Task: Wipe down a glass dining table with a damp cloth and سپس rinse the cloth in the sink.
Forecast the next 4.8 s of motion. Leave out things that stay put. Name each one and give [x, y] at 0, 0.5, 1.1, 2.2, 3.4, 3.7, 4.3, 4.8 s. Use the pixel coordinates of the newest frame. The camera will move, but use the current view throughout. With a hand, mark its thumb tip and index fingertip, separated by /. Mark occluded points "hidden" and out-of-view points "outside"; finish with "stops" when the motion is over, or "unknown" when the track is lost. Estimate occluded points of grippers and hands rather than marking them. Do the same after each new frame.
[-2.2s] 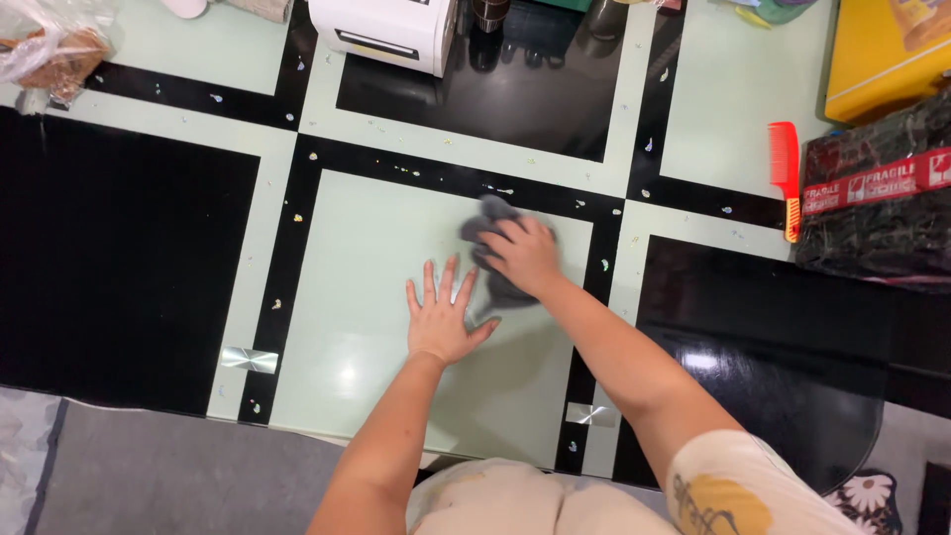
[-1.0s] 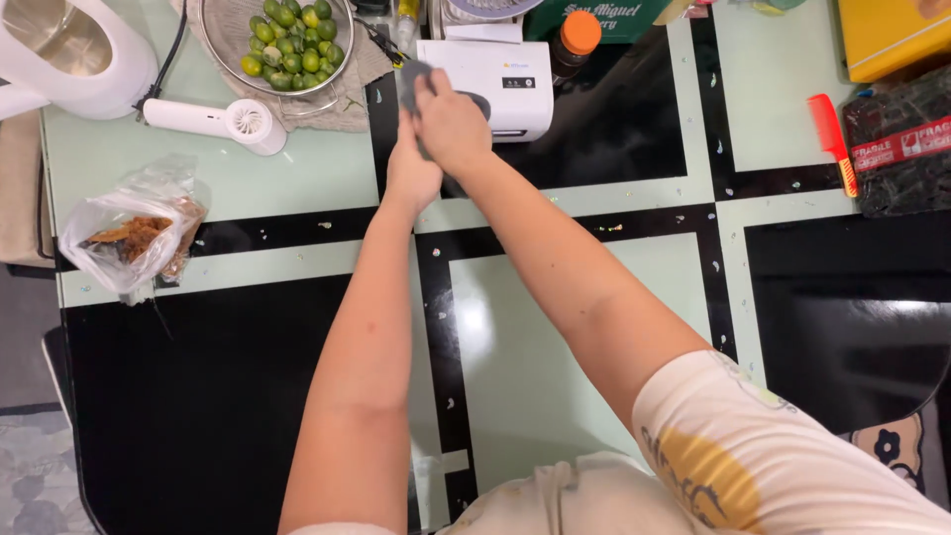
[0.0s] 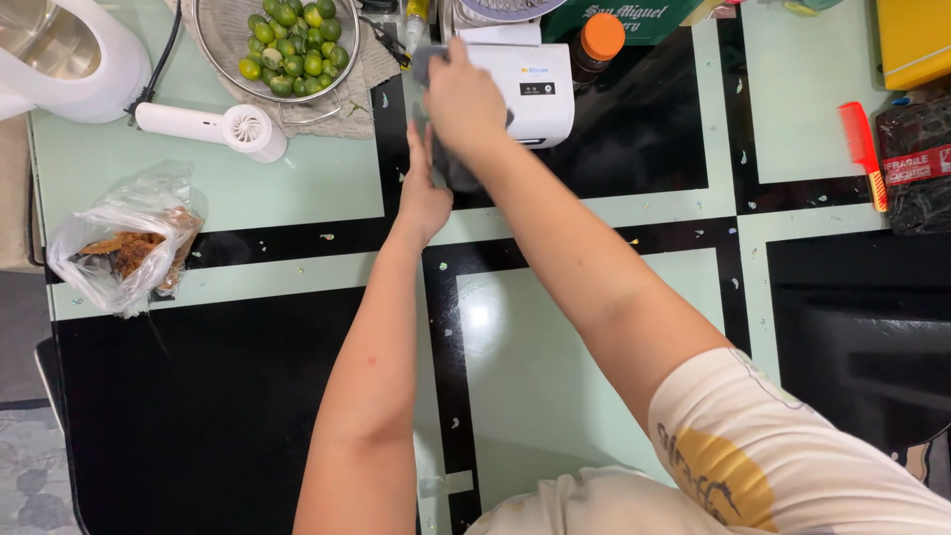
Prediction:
dark grey cloth: [443, 119] [550, 106] [550, 103] [483, 226] [691, 239] [661, 305] [507, 446] [610, 473]
left hand: [439, 196]/[406, 117] [447, 185]/[441, 99] [439, 187]/[433, 91] [429, 212]/[376, 179] [455, 304]/[409, 263] [423, 399]/[377, 366] outside outside
right hand: [430, 95]/[436, 72] [549, 81]/[555, 68] [543, 73]/[561, 50] [491, 206]/[491, 183] [678, 258]/[686, 232] [630, 307]/[659, 292] [508, 469]/[499, 450] [574, 487]/[605, 453]

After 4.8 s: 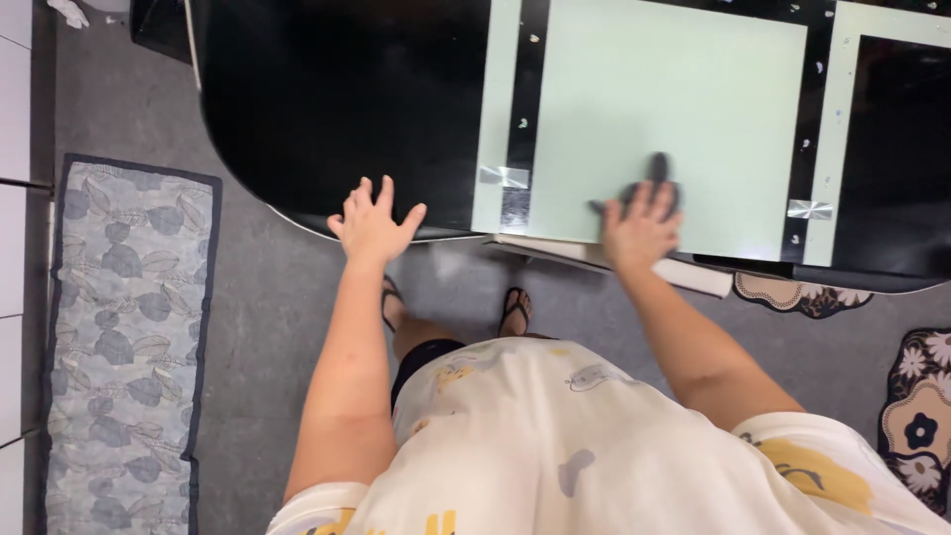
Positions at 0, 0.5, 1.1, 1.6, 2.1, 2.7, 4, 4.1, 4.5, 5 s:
dark grey cloth: [648, 196] [263, 179] [573, 132] outside [250, 27] [151, 213] outside outside outside outside
left hand: [422, 210]/[385, 179] [239, 227]/[216, 200] [299, 166]/[233, 106] [306, 170]/[242, 112] [278, 152]/[219, 105] [112, 282]/[67, 278] outside outside outside outside
right hand: [611, 204]/[647, 184] [249, 212]/[233, 177] [537, 109]/[580, 110] outside [222, 76]/[225, 23] [93, 201]/[130, 199] outside outside outside outside

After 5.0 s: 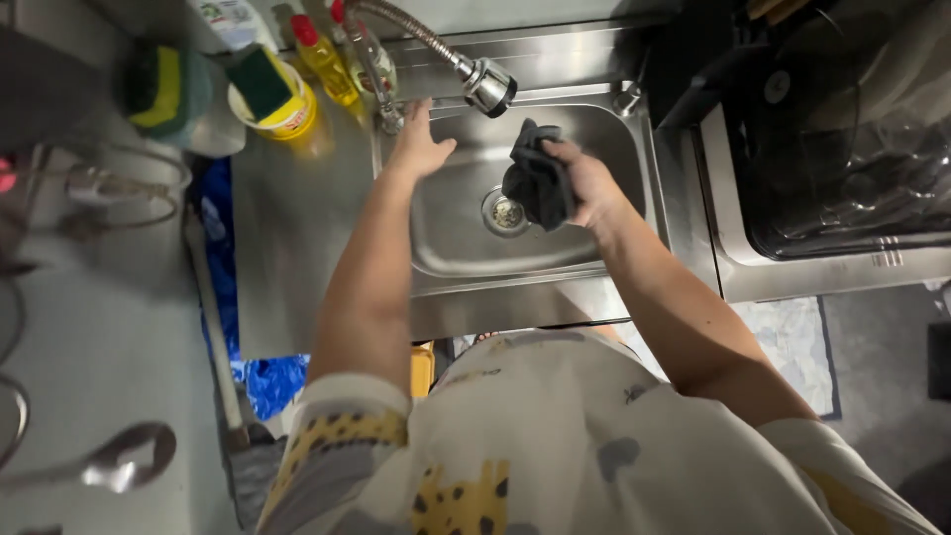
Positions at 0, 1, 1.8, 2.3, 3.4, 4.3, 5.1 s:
dark grey cloth: [538, 175] [512, 170] [496, 165] [513, 164] [507, 156] [532, 167] [522, 125]
left hand: [450, 139]/[425, 96] [509, 153]/[492, 139] [496, 127]/[490, 120] [493, 138]/[485, 135] [510, 160]/[506, 133] [514, 139]/[536, 124] [487, 121]/[482, 94]
right hand: [548, 141]/[531, 139] [528, 127]/[520, 114] [520, 144]/[516, 135] [521, 132]/[513, 113] [554, 103]/[535, 95] [513, 174]/[512, 185] [510, 150]/[503, 113]

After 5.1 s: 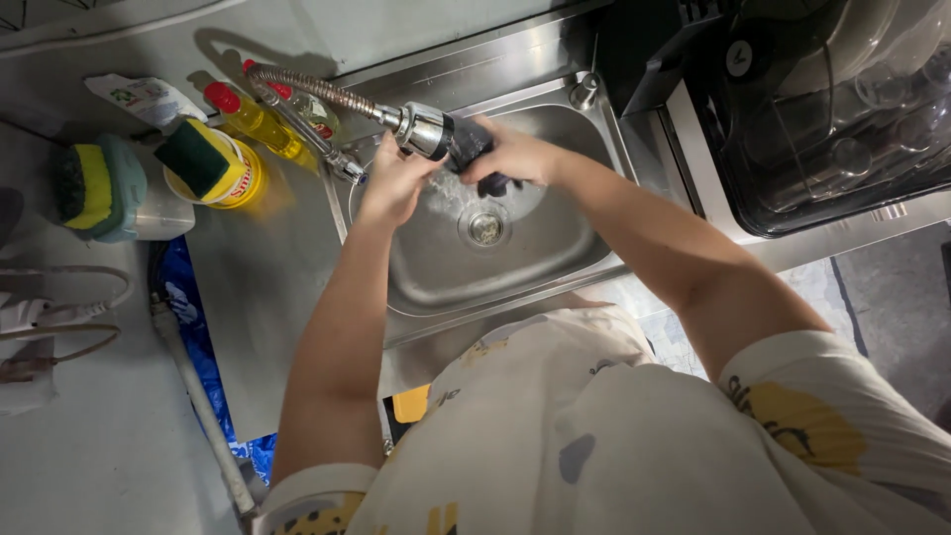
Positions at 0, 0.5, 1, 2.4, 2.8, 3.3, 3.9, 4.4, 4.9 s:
dark grey cloth: [475, 152] [465, 170] [483, 175] [476, 161] [475, 177] [460, 165] [455, 173] [478, 170] [470, 173]
left hand: [437, 155]/[425, 128] [458, 138]/[447, 137] [500, 202]/[470, 134] [429, 190]/[454, 146] [452, 165]/[456, 158] [479, 190]/[472, 166] [429, 148]/[438, 161] [497, 186]/[481, 155] [475, 182]/[468, 146]
right hand: [467, 181]/[453, 141] [454, 187]/[462, 129] [468, 166]/[472, 175] [466, 177]/[460, 186] [474, 201]/[476, 191] [468, 169]/[465, 150] [482, 155]/[468, 141] [466, 140]/[457, 150] [506, 114]/[473, 119]

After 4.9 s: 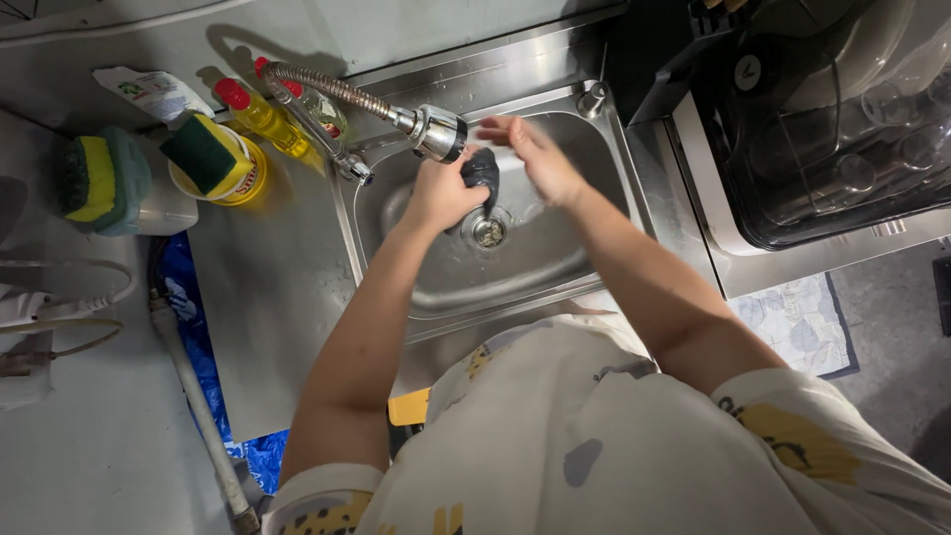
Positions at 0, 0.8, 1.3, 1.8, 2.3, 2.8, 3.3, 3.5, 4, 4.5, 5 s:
dark grey cloth: [480, 177] [486, 185] [475, 180] [480, 181] [469, 173] [473, 197] [478, 169] [490, 163] [511, 184] [490, 176] [482, 172]
chrome tap handle: [360, 174] [360, 174] [360, 174] [360, 174] [360, 174] [360, 174] [365, 165] [379, 156] stops
left hand: [484, 186]/[478, 150] [450, 182]/[482, 152] [478, 178]/[472, 170] [458, 172]/[445, 148] [452, 199]/[449, 170] [443, 147]/[451, 141] [412, 181]/[365, 155] [431, 189]/[407, 128] [497, 176]/[498, 169] [514, 197]/[503, 184] [507, 193]/[499, 186]
right hand: [518, 120]/[484, 123] [482, 205]/[486, 206] [502, 191]/[501, 183] [486, 185]/[467, 164] [505, 165]/[488, 146] [470, 180]/[445, 181] [478, 197]/[460, 182] [485, 175]/[480, 179] [519, 214]/[532, 201] [507, 183]/[502, 166] [493, 169]/[489, 153]

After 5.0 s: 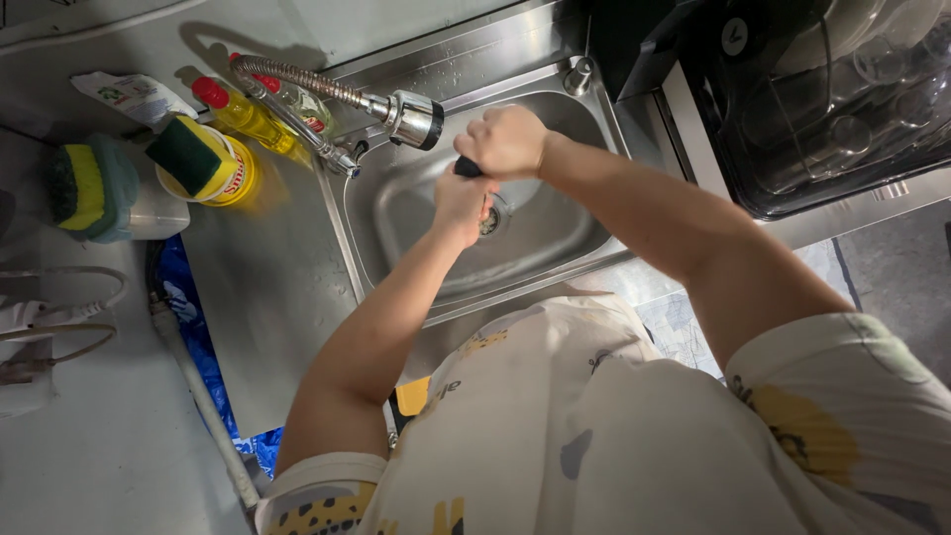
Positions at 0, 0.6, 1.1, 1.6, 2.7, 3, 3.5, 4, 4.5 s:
dark grey cloth: [468, 165] [492, 143] [508, 144] [532, 152] [679, 245] [641, 194] [584, 44] [415, 81] [420, 155]
left hand: [495, 185]/[487, 178] [498, 181]/[466, 162] [489, 141]/[487, 132] [515, 100]/[521, 94] [609, 266]/[619, 256] [593, 222]/[600, 213] [555, 132]/[553, 104] [446, 175]/[447, 177] [441, 194]/[441, 180]
right hand: [479, 161]/[474, 145] [508, 144]/[499, 110] [545, 120]/[542, 93] [578, 154]/[550, 181] [623, 235]/[669, 197] [606, 191]/[623, 144] [564, 45]/[585, 32] [401, 120]/[411, 84] [415, 125]/[409, 122]

